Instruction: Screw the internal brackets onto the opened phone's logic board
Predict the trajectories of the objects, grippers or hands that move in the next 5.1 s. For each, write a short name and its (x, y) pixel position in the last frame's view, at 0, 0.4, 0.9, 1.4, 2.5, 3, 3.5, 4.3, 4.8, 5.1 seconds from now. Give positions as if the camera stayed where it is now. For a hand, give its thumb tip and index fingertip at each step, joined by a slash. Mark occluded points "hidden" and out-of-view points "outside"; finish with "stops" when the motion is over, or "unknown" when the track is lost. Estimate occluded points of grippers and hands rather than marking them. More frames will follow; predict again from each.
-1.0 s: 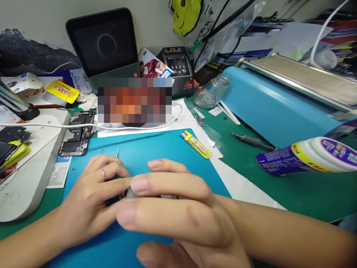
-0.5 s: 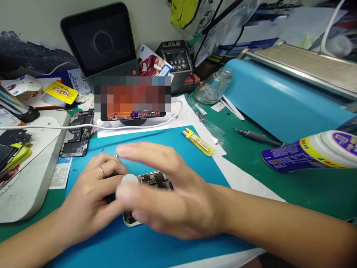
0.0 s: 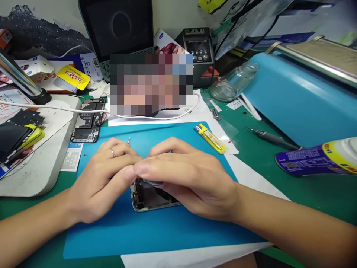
dark grey precision screwdriver: (155, 182) (152, 174) (197, 130) (188, 132) (180, 137) (172, 120) (150, 140) (151, 148) (154, 160) (154, 160)
light grey precision screwdriver: (129, 141) (129, 141) (129, 141) (129, 141) (129, 141) (129, 141) (129, 141) (111, 172) (121, 180) (127, 177)
left hand: (138, 172)/(145, 181) (147, 178)/(146, 178) (139, 174)/(151, 165) (147, 173)/(149, 167) (150, 171)/(147, 170) (142, 168)/(146, 167) (114, 212)/(114, 182) (116, 189)/(108, 186) (126, 196)/(121, 184) (132, 197)/(128, 187)
right hand: (158, 177)/(135, 183) (153, 175)/(136, 175) (201, 129)/(223, 92) (190, 129)/(185, 103) (181, 136)/(179, 108) (171, 129)/(162, 112) (159, 142)/(150, 140) (153, 147)/(149, 142) (151, 152)/(148, 149) (152, 153)/(147, 148)

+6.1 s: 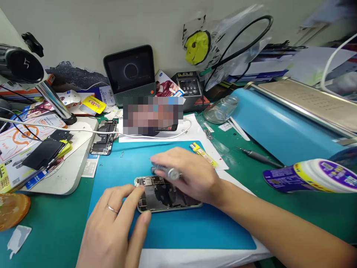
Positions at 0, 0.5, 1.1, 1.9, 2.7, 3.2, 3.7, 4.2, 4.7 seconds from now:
light grey precision screwdriver: (168, 172) (164, 158) (138, 163) (165, 178) (169, 174) (161, 178) (167, 171) (160, 170) (164, 171)
left hand: (143, 208)/(144, 187) (149, 208)/(139, 179) (154, 210)/(141, 180) (130, 198)/(134, 191) (118, 191)/(123, 192) (118, 194)/(117, 213) (122, 162)/(121, 162) (122, 158)/(119, 160) (115, 164)/(120, 160)
right hand: (158, 172)/(152, 163) (157, 164)/(160, 156) (148, 171)/(133, 169) (158, 180)/(155, 166) (160, 177)/(155, 167) (160, 182)/(148, 175) (160, 174)/(155, 171) (163, 172)/(156, 169) (164, 169)/(158, 169)

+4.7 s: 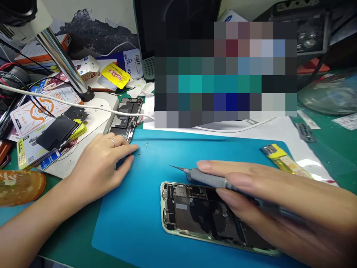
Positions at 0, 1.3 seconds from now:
left hand: (133, 155)/(139, 150) (133, 173)/(138, 156)

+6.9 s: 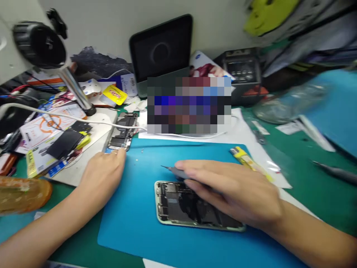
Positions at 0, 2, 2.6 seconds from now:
left hand: (115, 162)/(116, 166) (150, 195)/(182, 193) (173, 224)/(176, 181)
right hand: (190, 183)/(179, 178) (211, 173)/(210, 158) (213, 163)/(196, 147)

